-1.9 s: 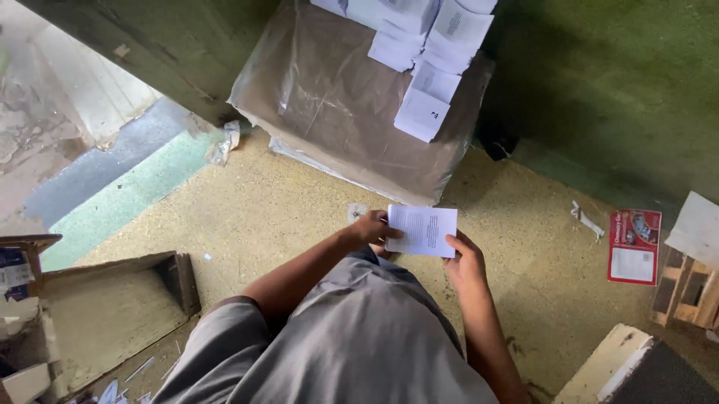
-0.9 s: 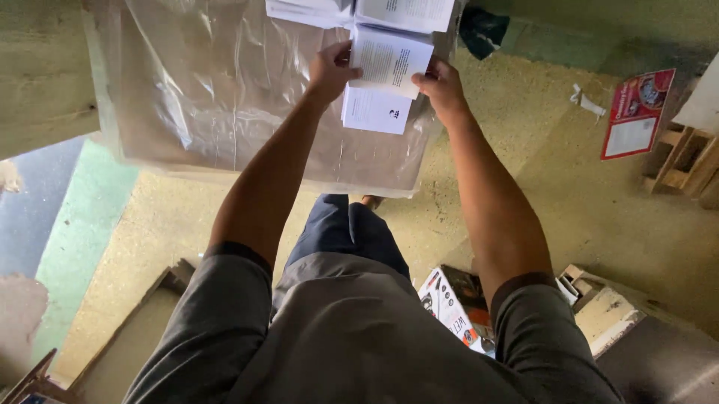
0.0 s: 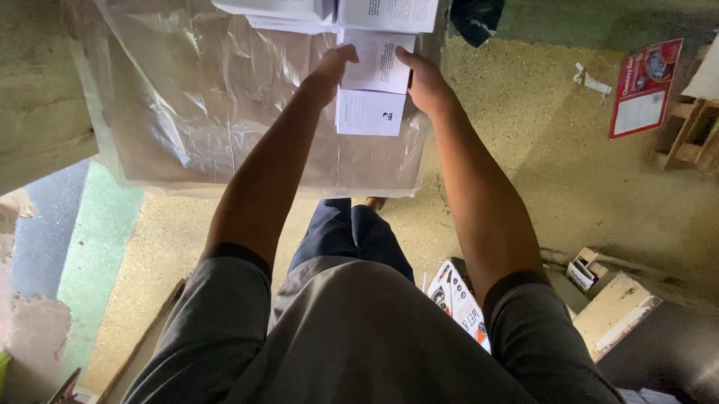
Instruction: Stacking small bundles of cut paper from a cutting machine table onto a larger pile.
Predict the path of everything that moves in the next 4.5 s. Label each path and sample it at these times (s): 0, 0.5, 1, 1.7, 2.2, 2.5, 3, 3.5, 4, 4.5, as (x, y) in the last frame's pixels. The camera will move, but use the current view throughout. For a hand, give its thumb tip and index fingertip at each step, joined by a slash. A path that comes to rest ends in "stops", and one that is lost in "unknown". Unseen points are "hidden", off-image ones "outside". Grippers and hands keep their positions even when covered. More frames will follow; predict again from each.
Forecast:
small white paper bundle with printed text: (375, 62) (373, 38) stops
left hand: (357, 61)/(361, 62) (269, 202)/(231, 170) (392, 263)/(396, 244) outside outside outside outside outside outside outside
right hand: (397, 50)/(383, 49) (413, 261)/(418, 255) (408, 381)/(405, 375) outside outside outside outside outside outside outside

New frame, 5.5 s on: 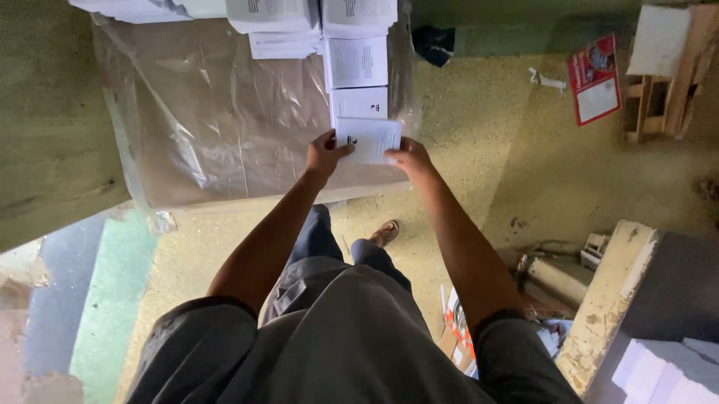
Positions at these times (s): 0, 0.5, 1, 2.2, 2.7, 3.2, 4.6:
small white paper bundle with black logo: (367, 140) (368, 104) (355, 110) stops
left hand: (359, 147)/(342, 130) (359, 111)/(325, 99) (317, 141)/(286, 121) (557, 401)/(547, 398) outside/(627, 375) outside outside
right hand: (381, 151)/(389, 139) (383, 102)/(387, 94) (415, 137)/(411, 146) outside outside outside outside

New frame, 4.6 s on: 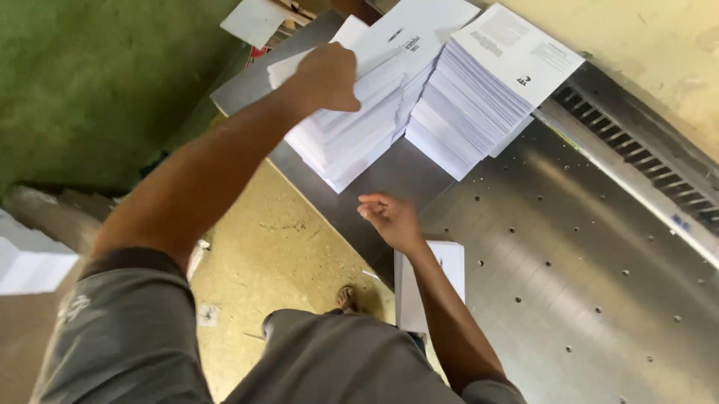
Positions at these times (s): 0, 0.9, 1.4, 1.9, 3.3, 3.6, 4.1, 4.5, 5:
white paper bundle titled 'The Power of': (431, 285) (431, 285) (431, 285) (431, 285) (490, 344) (591, 372) (601, 352) outside (624, 355)
white paper bundle titled 'The Power of': (359, 67) (345, 63) (369, 61) (478, 155) (498, 336) (587, 389) (589, 367) outside (614, 374)
left hand: (350, 107)/(336, 94) (343, 86)/(327, 67) (352, 81)/(359, 65) unknown
right hand: (364, 211)/(360, 200) (365, 135)/(351, 103) (383, 132)/(356, 110) (439, 127)/(402, 128) (502, 352)/(497, 339) outside/(583, 389) (616, 373)/(628, 354) outside (618, 396)/(648, 369)

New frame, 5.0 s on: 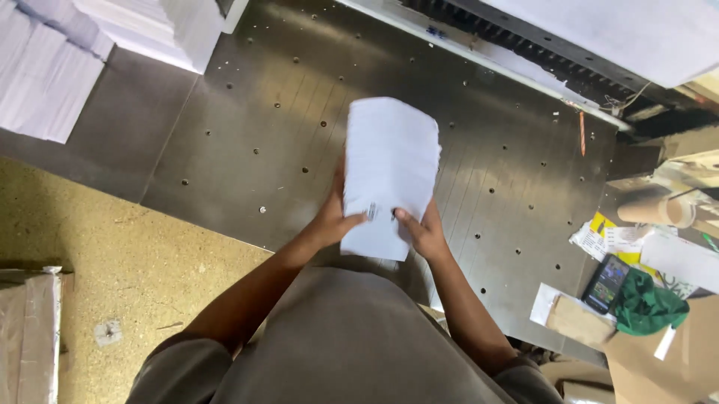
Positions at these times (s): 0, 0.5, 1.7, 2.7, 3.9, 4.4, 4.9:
white paper bundle titled 'The Power of': (389, 171) (381, 186) (386, 216) (388, 235) (371, 223) (389, 172) (383, 229)
white paper bundle titled 'The Power of': (386, 191) (377, 203) (384, 235) (387, 255) (366, 241) (381, 196) (381, 247)
left hand: (366, 212)/(343, 149) (362, 220)/(347, 168) (364, 253)/(351, 189) (373, 271)/(350, 195) (346, 258)/(339, 201) (364, 220)/(353, 161) (351, 260)/(349, 195)
right hand: (391, 208)/(413, 173) (380, 206)/(396, 186) (384, 249)/(423, 199) (382, 272)/(425, 206) (379, 259)/(427, 208) (389, 216)/(430, 181) (379, 261)/(409, 218)

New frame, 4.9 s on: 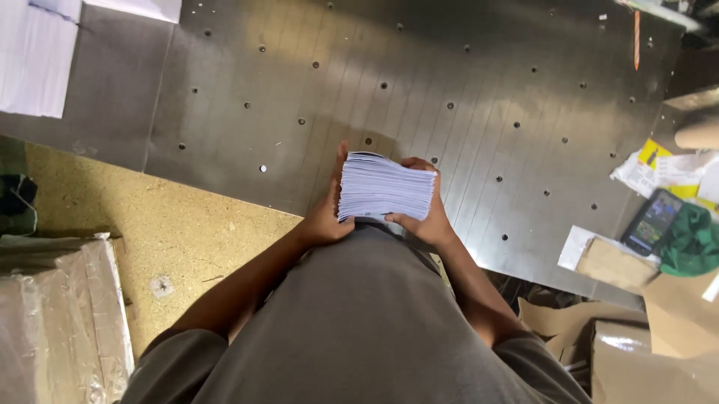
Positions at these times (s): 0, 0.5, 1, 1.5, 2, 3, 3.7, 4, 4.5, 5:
white paper bundle titled 'The Power of': (385, 181) (391, 193) (388, 186) (375, 163) (357, 169) (320, 128) (328, 128) (338, 124) (331, 127) (337, 133)
white paper bundle titled 'The Power of': (384, 201) (390, 211) (388, 204) (376, 180) (355, 185) (317, 146) (323, 149) (334, 141) (326, 145) (335, 151)
left hand: (353, 216)/(343, 146) (360, 183)/(370, 170) (348, 206)/(339, 170) (348, 186)/(332, 158) (331, 177)/(318, 147) (298, 152)/(275, 83) (306, 157)/(282, 85) (314, 149)/(309, 95) (312, 151)/(312, 105) (321, 153)/(316, 97)
right hand: (383, 216)/(414, 167) (382, 222)/(406, 181) (374, 215)/(365, 177) (359, 184)/(340, 156) (333, 182)/(322, 149) (316, 165)/(358, 104) (325, 168)/(366, 108) (329, 157)/(362, 120) (347, 164)/(348, 109) (358, 152)/(348, 115)

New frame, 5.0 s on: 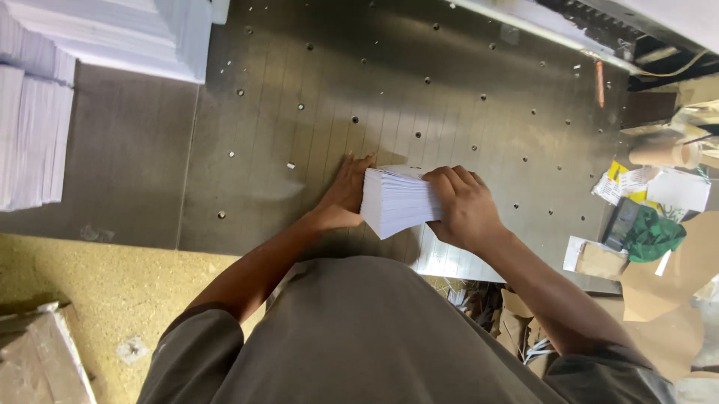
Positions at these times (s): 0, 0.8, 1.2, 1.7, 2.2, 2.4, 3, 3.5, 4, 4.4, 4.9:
white paper bundle titled 'The Power of': (402, 195) (402, 195) (396, 181) (435, 58) (439, 12) (435, 5) outside outside outside (428, 6) (427, 21)
white paper bundle titled 'The Power of': (402, 212) (402, 217) (399, 188) (438, 62) (440, 4) outside outside outside outside outside (429, 9)
left hand: (377, 210)/(373, 161) (361, 232)/(336, 154) (375, 202)/(361, 195) (395, 78)/(385, 67) outside outside outside outside outside outside/(396, 5) outside/(390, 7)
right hand: (429, 213)/(424, 183) (437, 230)/(452, 193) (412, 191)/(415, 186) (461, 86)/(463, 76) outside/(471, 13) outside/(467, 10) outside outside outside (468, 10)/outside (467, 13)/(472, 5)

